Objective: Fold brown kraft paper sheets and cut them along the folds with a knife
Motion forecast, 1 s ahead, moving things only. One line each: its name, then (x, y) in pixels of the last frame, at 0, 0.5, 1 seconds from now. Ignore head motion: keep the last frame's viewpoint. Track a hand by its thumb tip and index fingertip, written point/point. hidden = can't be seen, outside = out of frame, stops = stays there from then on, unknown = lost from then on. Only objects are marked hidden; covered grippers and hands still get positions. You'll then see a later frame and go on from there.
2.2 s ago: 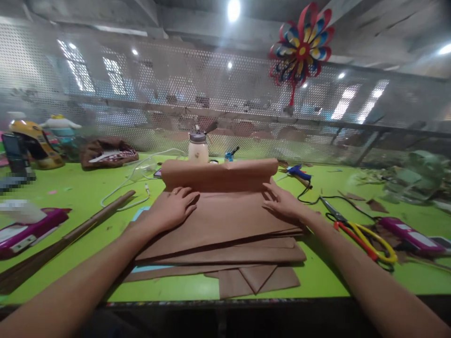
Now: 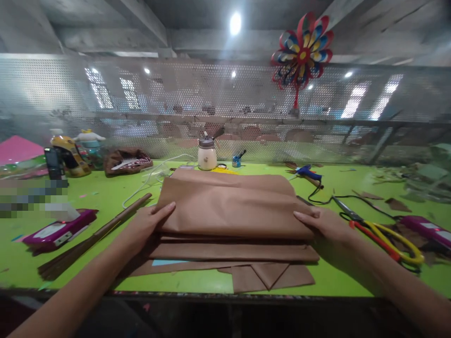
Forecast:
large folded brown kraft paper: (231, 207) (235, 216) (230, 218)
right hand: (297, 214)/(288, 211) (301, 226)/(306, 206) (300, 222)/(297, 215)

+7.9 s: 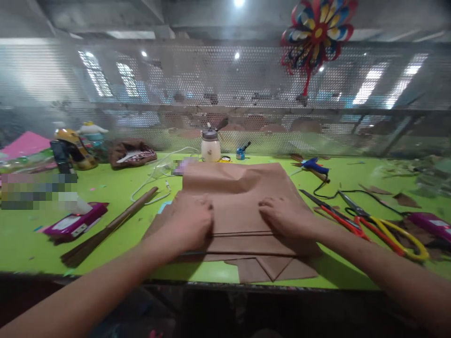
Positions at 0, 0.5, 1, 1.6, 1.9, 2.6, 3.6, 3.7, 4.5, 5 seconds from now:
orange and black utility knife: (329, 209) (329, 209) (327, 202) (315, 186) (312, 189) (347, 218) (343, 219) (343, 219) (346, 225) (337, 225)
left hand: (212, 226)/(211, 224) (243, 219)/(247, 207) (256, 204)/(248, 205) (257, 206)/(252, 197) (257, 206)/(254, 200) (265, 213)/(261, 199) (267, 214)/(266, 204) stops
right hand: (269, 218)/(263, 218) (295, 213)/(287, 203) (330, 207)/(329, 206) (326, 190)/(317, 186) (318, 193)/(310, 191) (352, 223)/(337, 218) (351, 226)/(337, 216) (351, 225)/(337, 216) (355, 231)/(340, 222) (343, 232)/(331, 223)

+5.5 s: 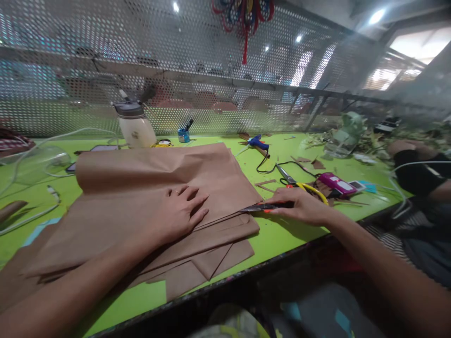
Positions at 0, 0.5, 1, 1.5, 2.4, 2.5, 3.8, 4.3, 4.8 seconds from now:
large folded brown kraft paper: (156, 197) (157, 197) (158, 198) (160, 199) (160, 203) (160, 203) (166, 201) stops
orange and black utility knife: (266, 207) (259, 212) (243, 218) (229, 224) (231, 228) (231, 230) (212, 238) (195, 244) (189, 248)
left hand: (207, 209)/(208, 197) (208, 210)/(208, 198) (202, 207)/(209, 199) (203, 208)/(209, 199) (188, 212)/(192, 212) unknown
right hand: (272, 213)/(263, 205) (267, 219)/(257, 211) (249, 224)/(242, 217) (235, 232)/(232, 226) (237, 237)/(232, 228) (237, 238)/(232, 227) (220, 247)/(215, 235) (198, 255)/(195, 243) (193, 259)/(192, 248)

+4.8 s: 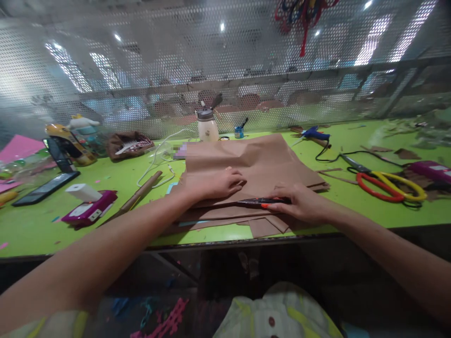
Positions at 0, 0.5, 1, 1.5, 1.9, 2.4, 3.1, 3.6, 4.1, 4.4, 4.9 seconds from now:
orange and black utility knife: (262, 202) (259, 203) (254, 204) (249, 205) (246, 206) (238, 206) (223, 210) (212, 213) (210, 215) (210, 248) (324, 166)
left hand: (242, 186)/(247, 186) (226, 191)/(234, 189) (225, 191)/(234, 189) (225, 191)/(234, 189) (225, 191)/(235, 189) (225, 191)/(235, 190) (225, 191)/(235, 191) (225, 193)/(235, 190) (225, 192)/(235, 189) (225, 191)/(234, 189) (243, 194)/(240, 182)
right hand: (267, 207)/(262, 204) (265, 209)/(260, 206) (259, 209)/(256, 209) (254, 209)/(252, 210) (250, 211)/(247, 211) (242, 213)/(233, 210) (227, 216)/(216, 214) (215, 220)/(209, 220) (214, 224)/(212, 221) (223, 257)/(220, 248) (324, 162)/(324, 161)

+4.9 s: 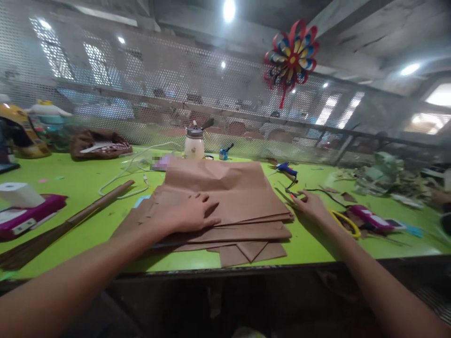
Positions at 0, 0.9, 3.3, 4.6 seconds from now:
orange and black utility knife: (294, 200) (299, 209) stops
smaller brown kraft paper sheet: hidden hidden (210, 269) (207, 252)
left hand: (221, 219)/(219, 206) (219, 209)/(218, 213) unknown
right hand: (294, 197)/(294, 196) (244, 210)/(232, 201) (226, 282)/(208, 264) (206, 263)/(174, 266)

